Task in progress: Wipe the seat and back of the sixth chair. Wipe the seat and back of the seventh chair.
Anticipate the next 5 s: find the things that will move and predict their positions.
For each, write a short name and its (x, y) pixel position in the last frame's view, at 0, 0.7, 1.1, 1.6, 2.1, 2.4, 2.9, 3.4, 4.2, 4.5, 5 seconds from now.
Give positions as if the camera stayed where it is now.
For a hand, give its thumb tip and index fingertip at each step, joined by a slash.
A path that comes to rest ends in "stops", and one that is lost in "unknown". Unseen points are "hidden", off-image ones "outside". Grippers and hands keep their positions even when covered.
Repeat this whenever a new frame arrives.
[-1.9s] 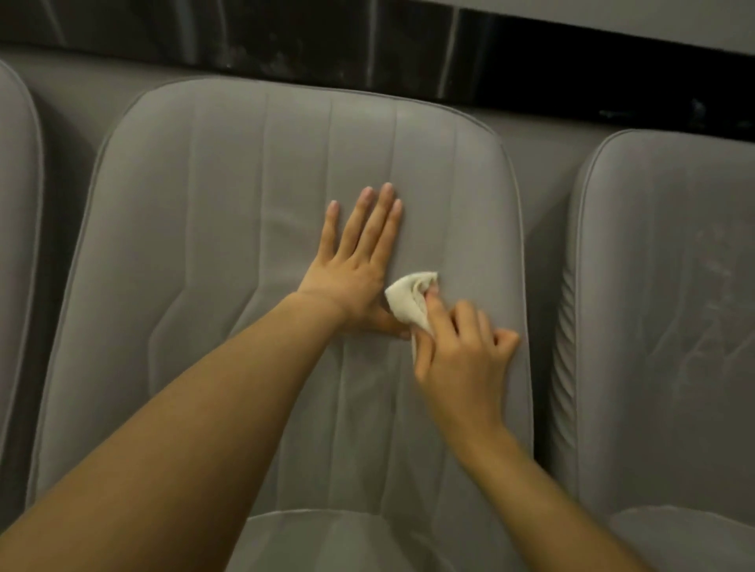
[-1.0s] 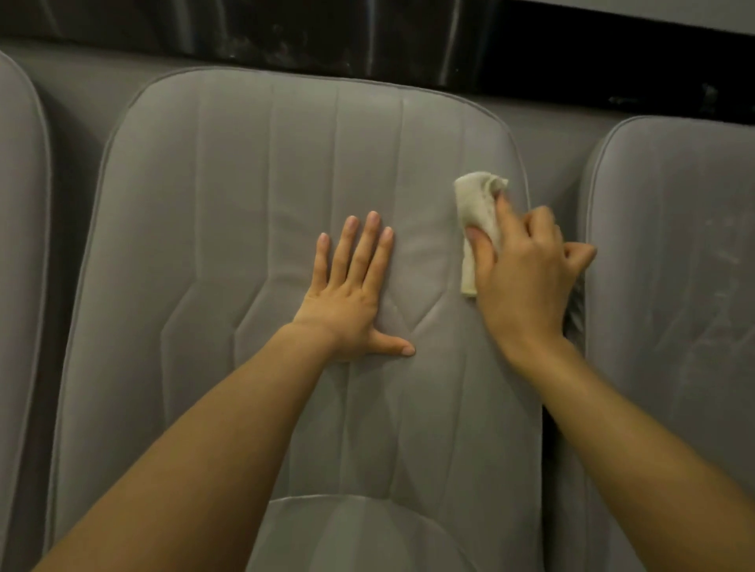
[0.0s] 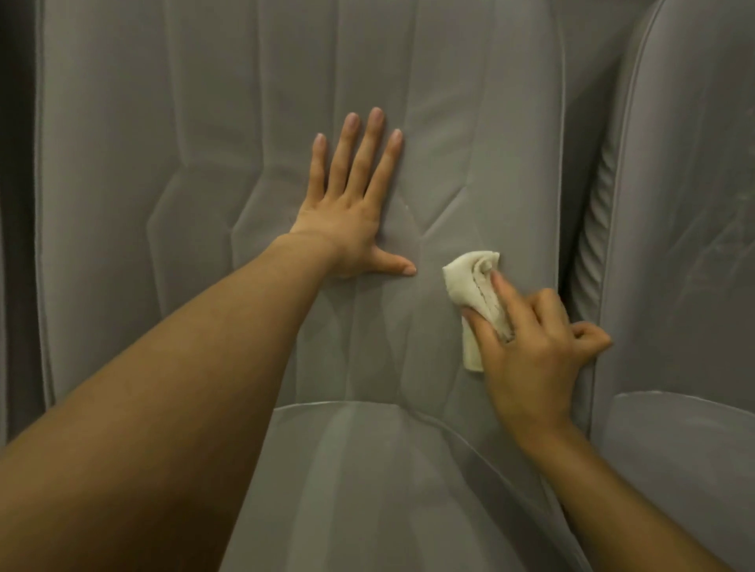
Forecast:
folded white cloth: (475, 291) (409, 389) (401, 394) (537, 411) outside outside outside outside outside (730, 465) (670, 444)
left hand: (416, 264)/(390, 122) (414, 262)/(392, 125) (410, 262)/(385, 135) (412, 263)/(395, 138) (641, 387)/(587, 246) outside outside/(750, 475) outside/(681, 458) outside/(686, 451) outside/(677, 450) outside/(663, 450)
right hand: (471, 305)/(494, 272) (427, 405)/(428, 383) (391, 410)/(404, 367) (525, 414)/(538, 371) outside outside outside outside outside (753, 470)/(727, 458) (683, 452)/(670, 440)

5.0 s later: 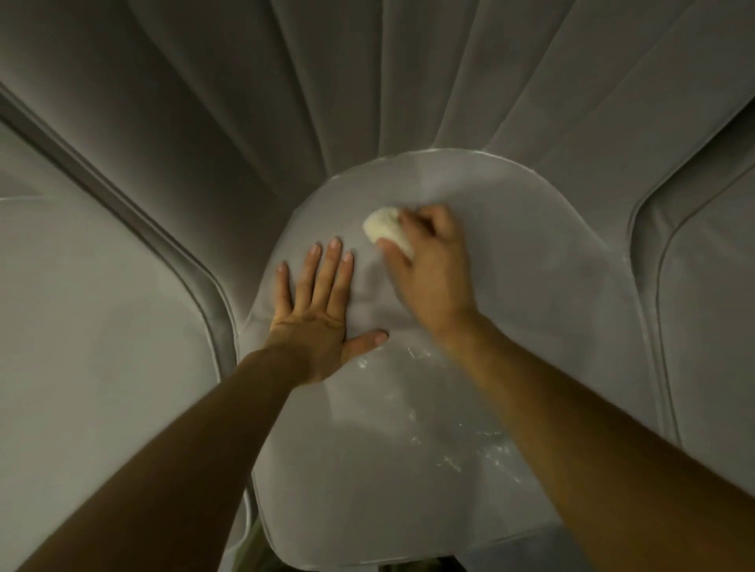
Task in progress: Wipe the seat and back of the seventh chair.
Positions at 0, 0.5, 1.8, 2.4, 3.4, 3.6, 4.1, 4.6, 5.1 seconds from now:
folded white cloth: (386, 228) (379, 166) (592, 259) (594, 311) (480, 445) (651, 439) (433, 417) (352, 442) (318, 428)
left hand: (387, 331)/(346, 246) (347, 346)/(293, 271) (416, 412)/(362, 280) (437, 455)/(379, 310) (434, 520)/(389, 358) (425, 528)/(379, 377) (376, 526)/(328, 371) (316, 531)/(276, 378) (308, 523)/(260, 380)
right hand: (384, 240)/(399, 219) (379, 165)/(399, 159) (594, 260)/(609, 270) (590, 321)/(600, 302) (484, 460)/(493, 428) (647, 455)/(661, 443) (431, 437)/(446, 408) (355, 456)/(367, 420) (319, 442)/(333, 404)

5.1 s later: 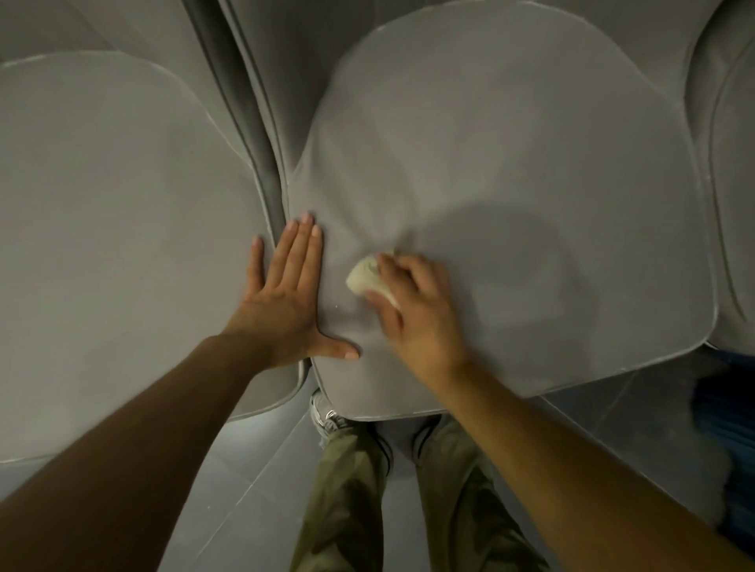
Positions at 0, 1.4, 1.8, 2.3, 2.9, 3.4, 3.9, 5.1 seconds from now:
folded white cloth: (370, 276) (353, 319) (312, 406) (318, 385) (343, 356) (458, 287) (535, 230) (467, 22)
left hand: (368, 353)/(314, 220) (302, 431)/(253, 313) (299, 438)/(252, 313) (311, 439)/(261, 319) (303, 432)/(256, 310) (420, 405)/(363, 282) (437, 362)/(365, 235) (393, 203)/(321, 120)
right hand: (373, 284)/(383, 256) (354, 336)/(368, 300) (313, 415)/(320, 380) (308, 399)/(331, 363) (344, 362)/(366, 336) (454, 294)/(474, 279) (536, 241)/(550, 231) (462, 19)/(484, 13)

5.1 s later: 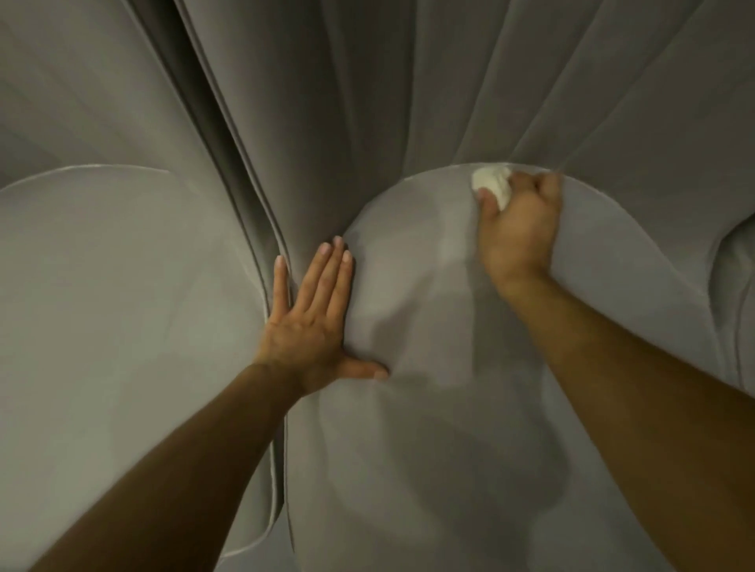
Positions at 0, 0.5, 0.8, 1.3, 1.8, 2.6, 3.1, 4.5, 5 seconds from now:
folded white cloth: (491, 184) (380, 236) (392, 206) (405, 124) (359, 171) outside hidden hidden hidden
left hand: (395, 353)/(339, 254) (390, 325)/(323, 230) (380, 262)/(307, 180) (362, 219)/(278, 154) (352, 217)/(284, 172) (357, 119)/outside (385, 12)/outside outside outside
right hand: (486, 185)/(509, 177) (376, 244)/(385, 214) (389, 217)/(408, 176) (396, 139)/(427, 76) (351, 183)/(359, 149) outside unknown

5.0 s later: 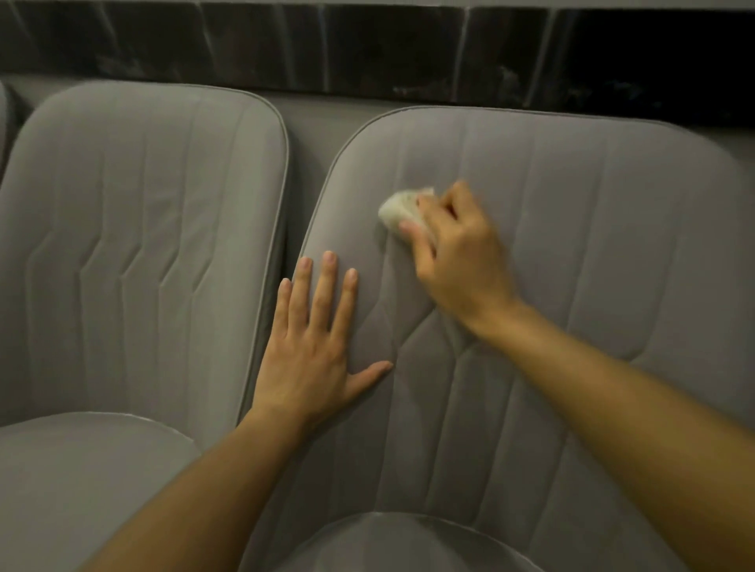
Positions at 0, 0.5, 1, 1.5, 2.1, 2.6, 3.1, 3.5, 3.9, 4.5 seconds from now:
folded white cloth: (405, 211) (414, 241) (420, 239) (427, 262) (411, 317) (400, 315) (409, 348) (395, 413) (411, 460) (412, 482)
left hand: (387, 354)/(343, 263) (385, 355)/(342, 266) (381, 359)/(342, 270) (378, 362)/(343, 274) (372, 376)/(340, 289) (355, 391)/(332, 311) (343, 405)/(320, 327) (341, 408)/(318, 327) (350, 422)/(323, 343) (357, 426)/(321, 343)
right hand: (409, 212)/(421, 203) (414, 249)/(429, 232) (421, 248)/(444, 234) (429, 275)/(443, 259) (414, 328)/(431, 312) (394, 325)/(414, 311) (409, 363)/(425, 337) (409, 426)/(406, 394) (423, 467)/(428, 437) (433, 485)/(423, 458)

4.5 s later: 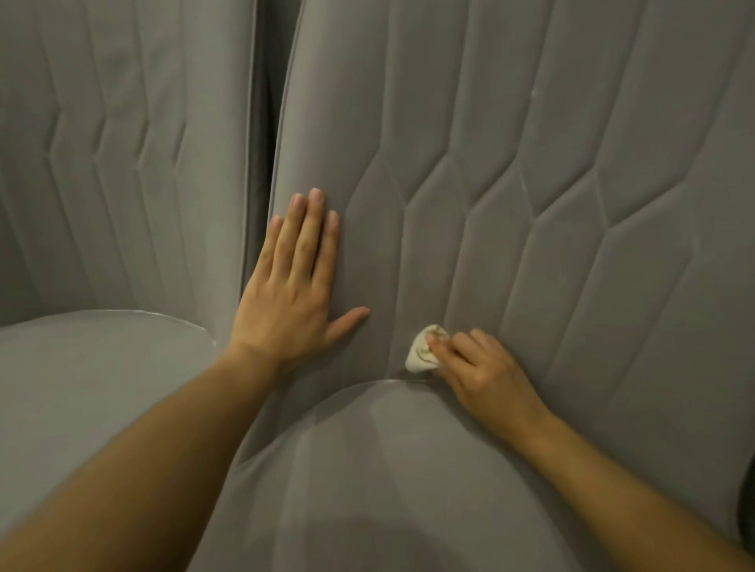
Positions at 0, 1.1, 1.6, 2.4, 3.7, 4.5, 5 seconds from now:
folded white cloth: (423, 349) (458, 64) outside outside (471, 238) (466, 263) (460, 306)
left hand: (366, 292)/(320, 200) (419, 207)/(375, 91) (415, 209)/(390, 100) (436, 198)/(391, 103) (415, 278)/(390, 178) (414, 292)/(395, 192) (418, 306)/(408, 205)
right hand: (444, 352)/(434, 327) (467, 82)/(470, 51) outside (548, 13)/outside (480, 250)/(492, 225) (474, 279)/(485, 247) (473, 318)/(473, 291)

